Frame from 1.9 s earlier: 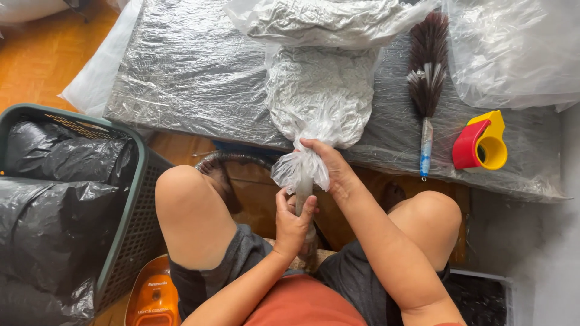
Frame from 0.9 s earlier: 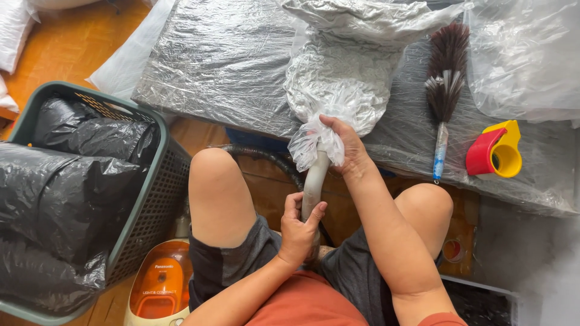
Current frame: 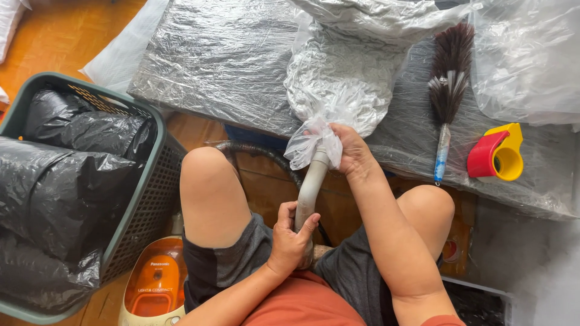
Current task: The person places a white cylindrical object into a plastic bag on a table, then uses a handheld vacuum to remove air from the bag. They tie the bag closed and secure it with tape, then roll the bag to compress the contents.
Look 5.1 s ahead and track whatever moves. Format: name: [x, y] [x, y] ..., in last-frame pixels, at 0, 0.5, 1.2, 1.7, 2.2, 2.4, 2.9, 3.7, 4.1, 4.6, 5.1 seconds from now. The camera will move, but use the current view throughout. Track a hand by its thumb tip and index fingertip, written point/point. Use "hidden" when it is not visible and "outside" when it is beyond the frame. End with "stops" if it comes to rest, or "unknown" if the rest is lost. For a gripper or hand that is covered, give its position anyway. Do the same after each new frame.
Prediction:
clear plastic bag with white pillow: [346, 63] [343, 62] [346, 61] [344, 61] [349, 59] [348, 62] [346, 67] [335, 97] [345, 83] [349, 58] [358, 48]
vacuum hose with grey nozzle: [307, 197] [306, 202] [262, 196] [288, 180] [311, 170] [312, 169] [315, 170] [322, 177] stops
left hand: [317, 217]/[304, 209] [314, 224]/[301, 215] [272, 204]/[273, 207] [289, 175]/[292, 183] [354, 173]/[351, 172] [369, 171]/[365, 171] [384, 166]/[381, 168] [176, 321]/outside [179, 321]/outside [174, 165]/[174, 175] [324, 55]/[320, 74]
right hand: [315, 128]/[311, 128] [320, 128]/[311, 127] [323, 146]/[326, 139] [334, 152]/[342, 157] [337, 156]/[346, 164] [338, 157]/[347, 166] [341, 154]/[354, 160] [346, 153]/[364, 153] [348, 153]/[357, 155] [343, 153]/[355, 158] [358, 151]/[367, 156]

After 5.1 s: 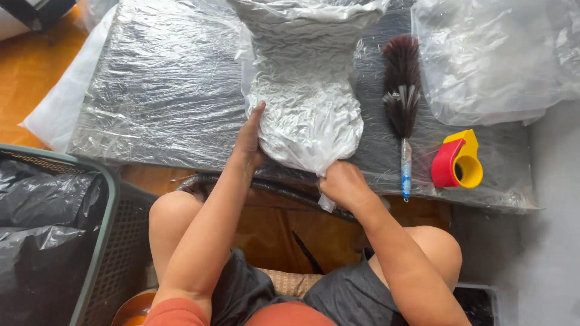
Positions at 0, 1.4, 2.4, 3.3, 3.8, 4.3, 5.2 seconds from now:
clear plastic bag with white pillow: [304, 81] [262, 73] [308, 85] [319, 71] [317, 79] [315, 85] [317, 85]
left hand: [267, 97]/[271, 109] [242, 116]/[230, 70] [366, 138]/[355, 99] [288, 120]/[253, 107] [313, 165]/[312, 165] [318, 177]/[316, 173] [326, 184]/[315, 176]
right hand: [322, 181]/[333, 183] [310, 177]/[314, 165] [318, 184]/[322, 187] [326, 156]/[333, 166] [313, 169]/[328, 177] [321, 182]/[326, 184] [327, 195]/[324, 182]

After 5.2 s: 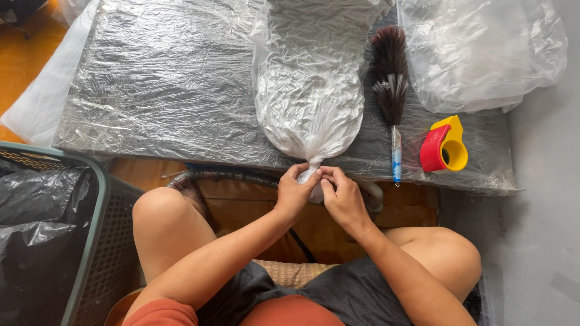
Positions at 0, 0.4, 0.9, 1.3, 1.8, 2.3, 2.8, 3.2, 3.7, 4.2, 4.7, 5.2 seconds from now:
clear plastic bag with white pillow: [311, 72] [315, 67] [314, 70] [313, 73] [312, 72] [312, 76] [311, 69] [314, 67] [315, 66] [315, 70] [332, 68] [319, 62]
left hand: [323, 170]/[311, 164] [320, 166]/[312, 162] [310, 165]/[305, 170] [305, 167]/[303, 174] [301, 173]/[292, 166] [313, 173]/[305, 169] [307, 164]/[310, 175] [310, 159]/[310, 175] [316, 165]/[310, 179] [305, 165]/[302, 179] [309, 173]/[305, 179] [304, 172]/[301, 178]
right hand: [324, 181]/[320, 168] [311, 152]/[311, 161] [307, 157]/[306, 157] [306, 169]/[299, 168] [303, 172]/[302, 173] [313, 176]/[316, 176] [319, 180]/[321, 181] [315, 154]/[324, 173] [313, 156]/[324, 172] [345, 166]/[347, 178] [438, 228]/[445, 220] [441, 224]/[446, 213]

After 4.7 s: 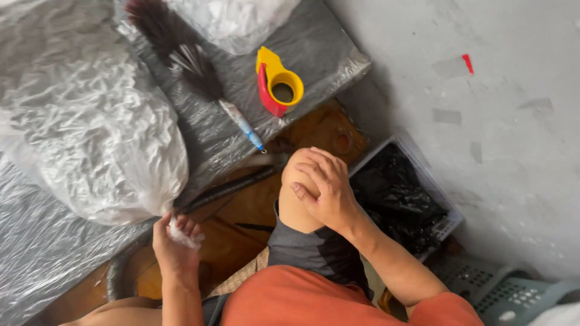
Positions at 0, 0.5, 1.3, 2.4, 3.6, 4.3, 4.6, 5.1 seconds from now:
clear plastic bag with white pillow: [86, 113] [72, 114] [79, 119] [76, 124] [89, 148] [85, 151] stops
red and yellow tape dispenser: [278, 85] [278, 85] [278, 85] [276, 76] [219, 192] [226, 186] [221, 189] [207, 201]
left hand: [170, 217]/[172, 224] [170, 215]/[174, 221] [167, 214]/[180, 214] [175, 214]/[190, 213] [166, 219]/[194, 215] [168, 215]/[187, 215] [167, 214]/[189, 220] [164, 216]/[190, 221]
right hand: [293, 185]/[296, 171] [294, 179]/[295, 162] [284, 147]/[286, 138] [263, 103]/[280, 94] [234, 192]/[226, 192] [236, 184]/[237, 182] [232, 189]/[230, 187] [218, 202]/[208, 203]

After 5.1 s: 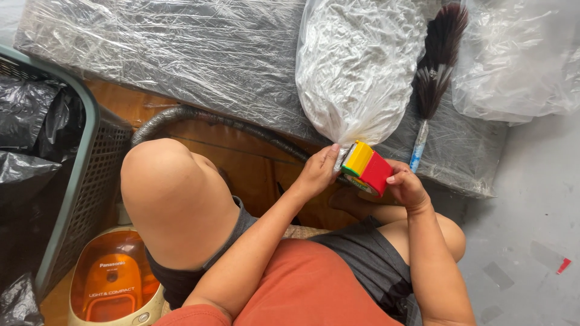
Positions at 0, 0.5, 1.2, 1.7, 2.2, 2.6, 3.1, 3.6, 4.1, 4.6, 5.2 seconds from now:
clear plastic bag with white pillow: [361, 56] [361, 56] [360, 64] [358, 74] [357, 74] [358, 74] [356, 73] [355, 73] [356, 75] [358, 72] [359, 70]
red and yellow tape dispenser: [366, 168] [365, 168] [369, 175] [393, 197] [392, 203] [387, 204] [391, 207] [396, 208] [385, 205] [364, 214] [462, 151]
right hand: [386, 180]/[376, 173] [386, 180]/[374, 172] [378, 178]/[383, 189] [403, 202]/[410, 212] [400, 209]/[407, 219] [391, 211]/[399, 222] [398, 213]/[405, 225] [404, 215]/[411, 226] [390, 212]/[397, 222] [366, 216]/[377, 219] [453, 162]/[458, 166]

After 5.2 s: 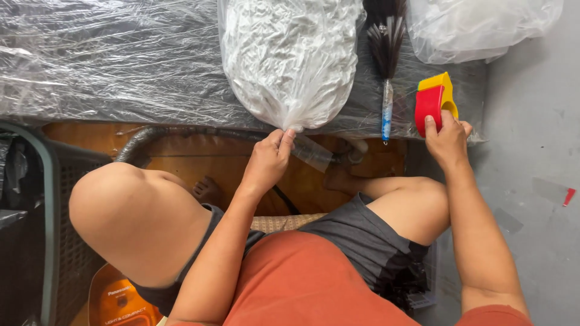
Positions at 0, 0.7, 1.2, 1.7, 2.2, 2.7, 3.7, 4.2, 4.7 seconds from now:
clear plastic bag with white pillow: [290, 50] [290, 49] [292, 48] [291, 54] [293, 52] [295, 50] [292, 41] [295, 53] [305, 62]
strip of clear tape: [312, 152] [311, 150] [306, 148] [293, 149] [274, 147] [271, 148] [278, 158] [299, 153] [317, 156]
left hand: [291, 132]/[292, 150] [291, 131]/[293, 150] [289, 135]/[287, 156] [287, 142]/[282, 164] [286, 141]/[296, 157] [282, 141]/[295, 146] [290, 151]/[299, 161] [301, 154]/[306, 148] [316, 154]/[318, 157]
right hand: [428, 118]/[436, 121] [329, 145]/[331, 135] [319, 147]/[314, 146] [290, 144]/[288, 143] [263, 149]/[263, 147] [267, 157]/[273, 159] [263, 149]/[263, 151] [311, 166]/[307, 167] [327, 176]/[323, 175]

